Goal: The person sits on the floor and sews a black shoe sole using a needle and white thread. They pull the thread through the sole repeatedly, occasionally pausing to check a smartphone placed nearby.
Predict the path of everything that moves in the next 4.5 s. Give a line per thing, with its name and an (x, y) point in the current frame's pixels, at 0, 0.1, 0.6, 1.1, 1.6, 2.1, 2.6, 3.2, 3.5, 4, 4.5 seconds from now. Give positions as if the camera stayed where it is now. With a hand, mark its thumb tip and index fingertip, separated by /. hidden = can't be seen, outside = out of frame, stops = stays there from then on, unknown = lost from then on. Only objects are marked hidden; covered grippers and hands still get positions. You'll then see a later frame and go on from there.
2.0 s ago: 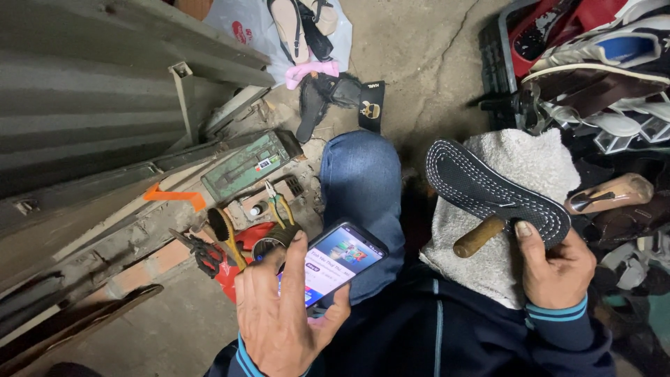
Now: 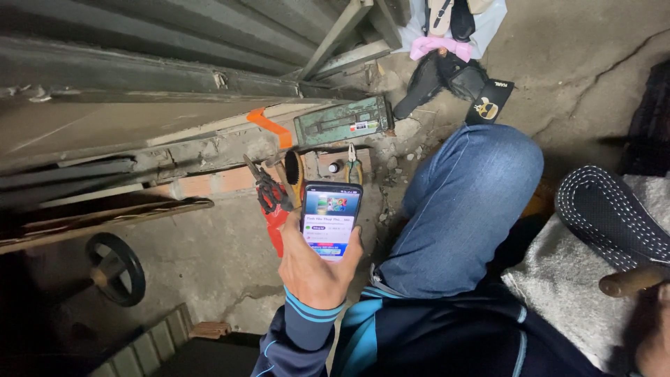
smartphone: (330, 221) (330, 220) (332, 220) (332, 217) (331, 217) (385, 240) (441, 253) (439, 251) (439, 253) (448, 249) (447, 251)
black shoe sole with white stitching: hidden hidden hidden (628, 228) (625, 229) (636, 242) (630, 250) (631, 248) (631, 248) (626, 252) (624, 254)
wooden-handled sewing awl: hidden hidden hidden (625, 284) (621, 283) (620, 282) (610, 290) (612, 293) (611, 294) (598, 296) (595, 297)
left hand: (356, 232)/(296, 213) (358, 232)/(298, 213) (360, 230)/(300, 211) (359, 230)/(299, 209) (358, 229)/(298, 208) (405, 266)/(353, 216) (456, 275)/(418, 230) (452, 276)/(416, 229) (442, 261)/(421, 226) (465, 267)/(450, 201) (467, 246)/(443, 207)

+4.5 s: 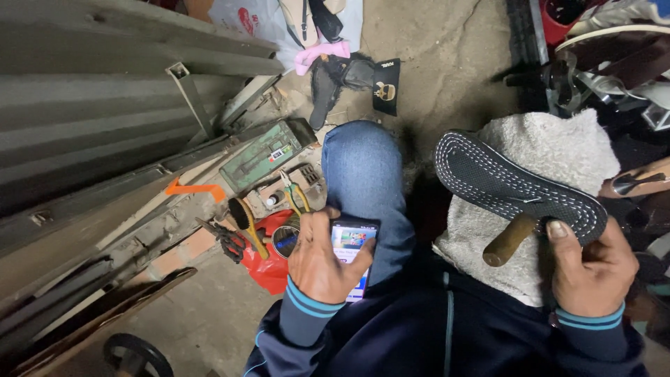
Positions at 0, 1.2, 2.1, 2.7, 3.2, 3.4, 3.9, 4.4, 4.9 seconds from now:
smartphone: (353, 257) (336, 269) (332, 271) (330, 275) (328, 278) (327, 278) (326, 278) stops
left hand: (370, 244)/(336, 217) (303, 249)/(314, 238) (298, 249)/(308, 240) (295, 255)/(306, 246) (293, 260)/(303, 250) (291, 258)/(301, 248) (286, 258)/(295, 248) (289, 266)/(297, 257) (288, 264)/(297, 255)

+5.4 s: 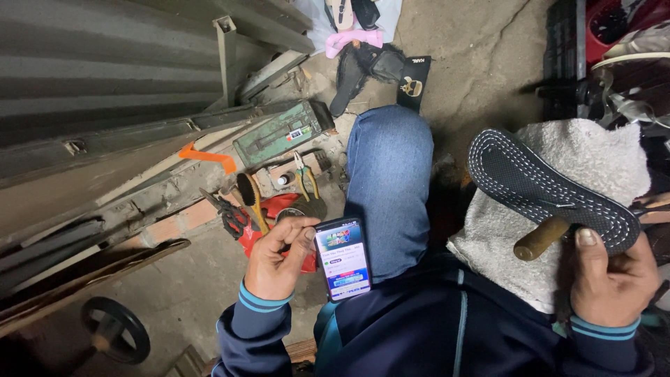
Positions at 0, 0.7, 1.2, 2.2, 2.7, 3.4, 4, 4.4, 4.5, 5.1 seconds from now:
smartphone: (343, 259) (342, 257) (342, 257) (236, 210) (250, 178) (254, 167) stops
wooden-handled sewing awl: (541, 238) (540, 237) (539, 237) (544, 233) (560, 236) (562, 241) (564, 243) (564, 243) (563, 243) (544, 230)
left hand: (308, 233)/(317, 226) (308, 231)/(317, 224) (309, 231)/(316, 221) (200, 210)/(201, 204) (223, 178)/(223, 172) (228, 163)/(229, 158) (223, 152)/(229, 166) (213, 145)/(232, 150) (212, 145)/(231, 149) (230, 169)/(238, 180)
right hand: (588, 230)/(595, 221) (588, 230)/(594, 226) (588, 230)/(593, 225) (588, 226)/(592, 222) (595, 230)/(598, 225) (595, 232)/(603, 229) (597, 231)/(603, 233) (599, 233)/(606, 231) (598, 233)/(604, 231) (583, 221)/(584, 222)

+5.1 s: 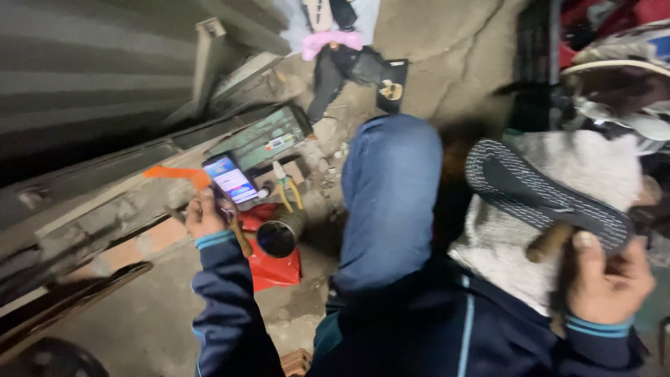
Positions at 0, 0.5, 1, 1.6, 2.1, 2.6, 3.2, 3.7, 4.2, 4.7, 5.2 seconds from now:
black shoe sole with white stitching: (544, 196) (528, 216) (523, 231) (532, 231) (532, 229) (518, 230) (518, 230) (516, 226) (513, 226) (516, 225) (531, 220)
wooden-handled sewing awl: (549, 241) (486, 263) (493, 247) (511, 250) (516, 248) (397, 231) (433, 258) (466, 250) (476, 252) (483, 257) (499, 258)
white thread: hidden hidden (547, 245) (531, 250) (535, 248) (448, 230) (488, 232) (492, 228) (540, 245) hidden hidden
left hand: (208, 191)/(218, 202) (495, 278)/(485, 239) (501, 256)/(506, 240) (519, 257)/(519, 242) (519, 256)/(522, 241) (440, 253)/(393, 237) (463, 255)/(459, 257) (491, 248)/(495, 228) (505, 246)/(509, 250) (517, 256)/(515, 258) (530, 258)/(533, 257)
right hand: (586, 231)/(585, 232) (565, 256)/(585, 272) (657, 249)/outside (618, 292)/(595, 280) (559, 269)/(555, 241) (562, 282)/(587, 233) (654, 338)/(636, 345) (524, 306)/(563, 251) (588, 252)/(591, 247) (580, 262)/(566, 263) (570, 289)/(571, 237)

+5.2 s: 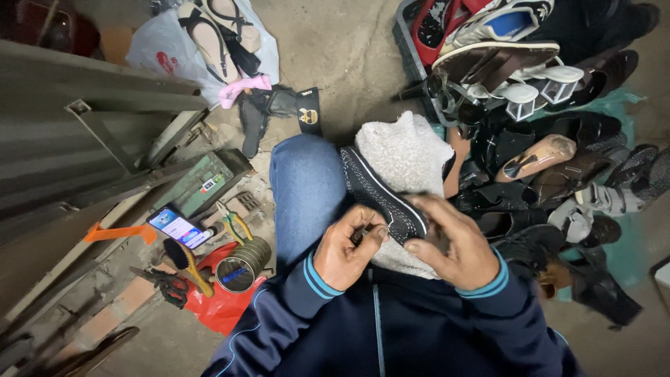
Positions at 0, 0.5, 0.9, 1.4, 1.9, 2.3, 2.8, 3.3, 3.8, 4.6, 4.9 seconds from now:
black shoe sole with white stitching: (384, 197) (388, 194) (389, 193) (390, 194) (391, 193) (395, 193) (405, 191) (492, 138) (478, 223) (425, 187) (451, 190)
wooden-handled sewing awl: (358, 236) (365, 233) (366, 222) hidden hidden hidden (335, 225) hidden hidden (223, 182) hidden
white thread: hidden hidden hidden hidden hidden hidden hidden hidden hidden (440, 193) (469, 197)
left hand: (384, 229)/(386, 228) (395, 229)/(389, 210) (390, 213)/(394, 215) (393, 206)/(397, 213) (389, 204)/(395, 204) (373, 212)/(374, 200) (357, 213)/(351, 194) (231, 203)/(238, 198) (234, 192)/(220, 185) (228, 175)/(221, 182) (227, 186)/(218, 184)
right hand: (411, 248)/(408, 203) (422, 227)/(409, 211) (421, 233)/(416, 223) (426, 231)/(433, 237) (439, 221)/(436, 228) (461, 199)/(454, 234) (472, 201)/(473, 231) (541, 199)/(549, 199) (501, 205)/(512, 211) (449, 182)/(452, 178) (485, 182)/(483, 184)

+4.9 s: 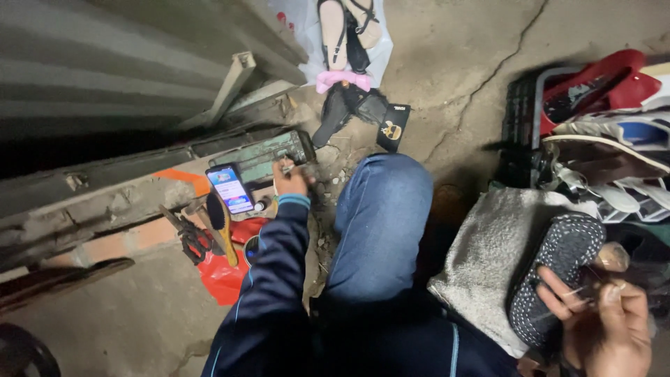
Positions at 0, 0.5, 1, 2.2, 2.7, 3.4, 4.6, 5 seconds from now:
black shoe sole with white stitching: (555, 278) (615, 296) (620, 286) (606, 311) (602, 312) (599, 310) (542, 269) (579, 285)
cigarette lighter with red button: (287, 168) (328, 168) (490, 283) (535, 268) (528, 281) (531, 279) (469, 242) (496, 325)
white thread: (581, 295) hidden hidden (563, 297) (564, 296) (552, 298) (581, 330) (593, 340)
left hand: (296, 170)/(289, 164) (327, 191)/(318, 146) (468, 285)/(477, 280) (525, 267)/(519, 273) (530, 253)/(529, 285) (523, 257)/(528, 285) (481, 240)/(454, 266) (518, 314)/(514, 291)
right hand: (612, 291)/(608, 293) (662, 331)/(663, 327) (614, 344)/(595, 332) (566, 328)/(553, 317) (559, 328)/(547, 315) (546, 326)/(541, 313) (589, 343)/(580, 338) (580, 369)/(598, 316)

